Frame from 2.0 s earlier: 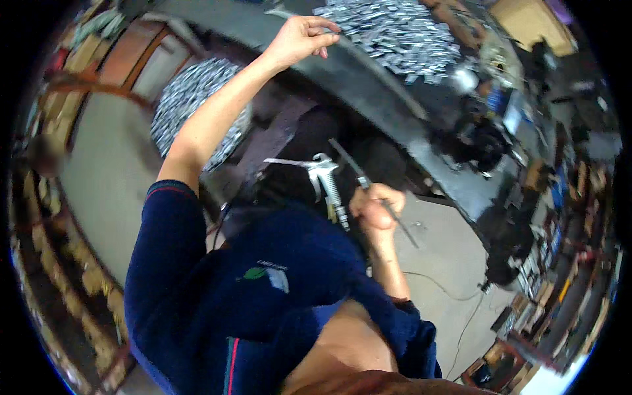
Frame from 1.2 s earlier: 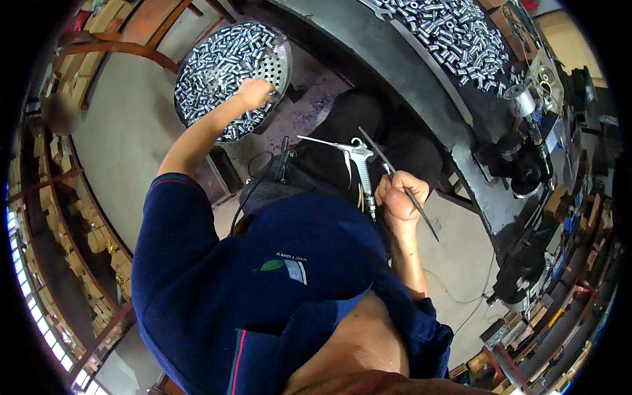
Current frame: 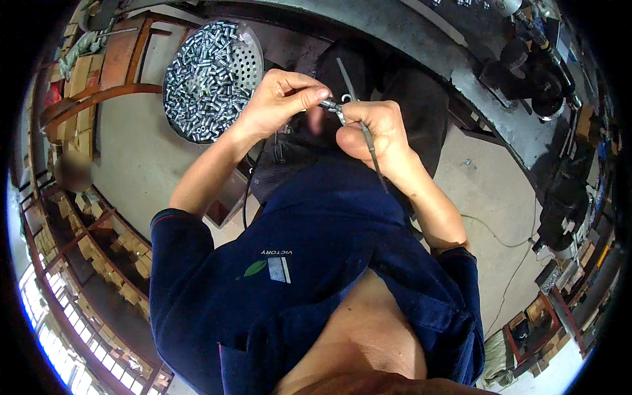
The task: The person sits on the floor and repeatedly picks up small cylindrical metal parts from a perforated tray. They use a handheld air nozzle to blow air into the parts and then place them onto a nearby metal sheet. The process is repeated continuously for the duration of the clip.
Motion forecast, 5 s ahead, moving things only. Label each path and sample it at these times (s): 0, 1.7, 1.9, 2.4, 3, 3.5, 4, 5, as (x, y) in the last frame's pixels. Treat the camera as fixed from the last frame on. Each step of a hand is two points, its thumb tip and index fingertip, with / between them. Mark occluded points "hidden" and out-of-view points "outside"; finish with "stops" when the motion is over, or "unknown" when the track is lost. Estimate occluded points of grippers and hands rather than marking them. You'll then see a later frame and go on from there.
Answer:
long thin metal file: (363, 125) (403, 136) (407, 135) (395, 129) (396, 134) (378, 126) (365, 124) (380, 122)
small metal plug gauge: (339, 109) (378, 122) (383, 119) (374, 118) (374, 121) (349, 108) (341, 109) (353, 103)
small cylindrical metal sleeve: (327, 104) outside hidden hidden hidden hidden hidden hidden
small cylindrical metal sleeve: hidden hidden hidden hidden hidden (297, 79) (325, 104) (339, 96)
left hand: (325, 91)/(330, 101) outside outside (235, 87)/(235, 79) (251, 89)/(244, 87) (295, 86)/(299, 74) (323, 118)/(336, 100) (340, 104)/(347, 93)
right hand: (345, 134)/(361, 133) (383, 143)/(397, 152) (387, 143)/(409, 154) (378, 138)/(395, 145) (383, 140)/(398, 148) (359, 135)/(380, 136) (348, 133)/(365, 132) (356, 126)/(371, 132)

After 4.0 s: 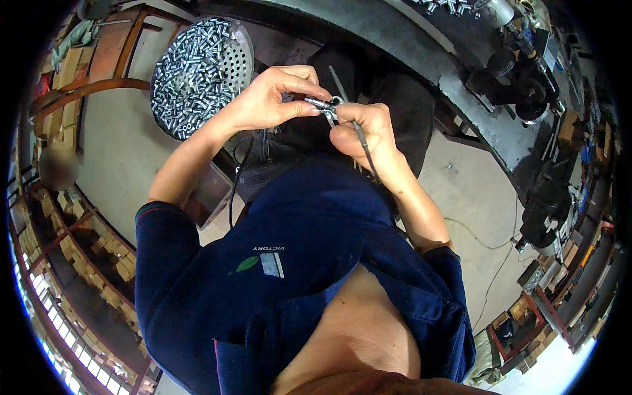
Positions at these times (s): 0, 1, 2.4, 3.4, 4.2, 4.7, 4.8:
long thin metal file: (355, 123) (369, 122) (397, 128) (378, 134) (373, 135) stops
small metal plug gauge: (333, 109) (345, 104) (374, 114) (355, 122) (351, 125) (352, 122) (347, 122)
small cylindrical metal sleeve: (317, 103) (332, 96) (282, 33) hidden hidden hidden hidden
small cylindrical metal sleeve: hidden hidden hidden hidden hidden (237, 75) (253, 78)
left hand: (315, 116)/(328, 100) (332, 103)/(339, 93) (287, 37)/(286, 27) (223, 58)/(224, 48) (237, 86)/(230, 83) (243, 78)/(238, 77) (252, 71)/(251, 72)
right hand: (339, 133)/(355, 132) (346, 126)/(360, 132) (376, 136)/(398, 147) (361, 141)/(380, 149) (357, 143)/(377, 149) (357, 136)/(375, 146) (355, 138)/(372, 145)

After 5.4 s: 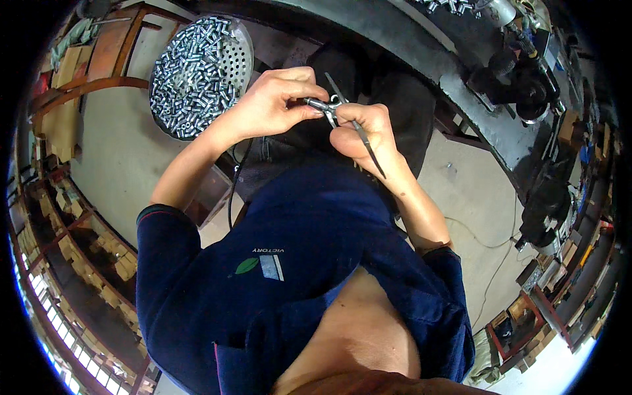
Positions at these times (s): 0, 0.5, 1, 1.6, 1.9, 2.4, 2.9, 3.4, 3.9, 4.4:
long thin metal file: (355, 124) (366, 121) (379, 143) (396, 133) (384, 138) (387, 135) (381, 125) (372, 122) stops
small metal plug gauge: (332, 110) (344, 102) (347, 130) (369, 117) (360, 127) (371, 128) (364, 120) (354, 117) (351, 116) (354, 112)
small cylindrical metal sleeve: (317, 104) (331, 95) (301, 73) (300, 52) outside hidden hidden hidden hidden hidden
left hand: (314, 114)/(323, 98) (333, 106)/(340, 94) (299, 78)/(305, 64) (303, 57)/(307, 44) outside (236, 28)/(234, 22) (191, 44)/(183, 45) (211, 26)/(204, 25) (218, 51)/(216, 46) (172, 57)/(163, 59)
right hand: (341, 133)/(357, 133) (346, 126)/(361, 129) (361, 153)/(388, 152) (372, 139)/(397, 146) (366, 148)/(385, 152) (373, 143)/(392, 152) (370, 133)/(382, 144) (360, 132)/(376, 138) (359, 132)/(373, 137) (363, 132)/(376, 133)

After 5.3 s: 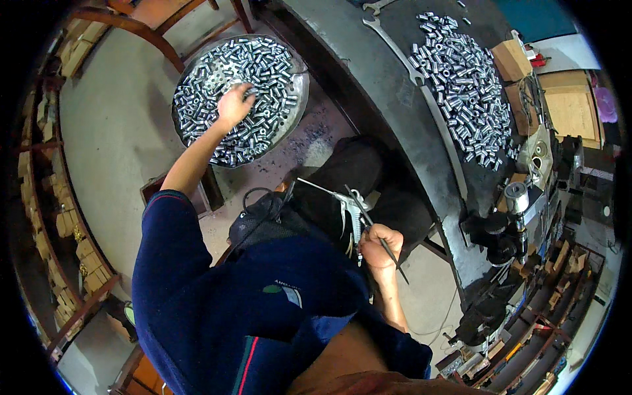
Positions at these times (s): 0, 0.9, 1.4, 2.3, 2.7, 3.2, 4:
long thin metal file: (378, 234) (382, 245) (379, 243) (378, 232) (381, 230) (383, 231) (397, 263)
small metal plug gauge: (364, 221) (368, 230) (367, 232) (368, 211) (370, 212) (376, 211) (380, 250)
small cylindrical metal sleeve: hidden hidden hidden (355, 197) (366, 208) (376, 207) (355, 170)
left hand: (252, 95)/(249, 87) (254, 105)/(257, 102) (245, 108)/(244, 102) (347, 201)/(362, 194) (360, 206)/(377, 204) (379, 207)/(380, 203) (349, 171)/(364, 168)
right hand: (365, 241)/(376, 248) (371, 248)/(381, 257) (369, 245)/(381, 255) (363, 233)/(375, 235) (366, 230)/(375, 236) (367, 227)/(376, 235) (380, 269)/(398, 276)

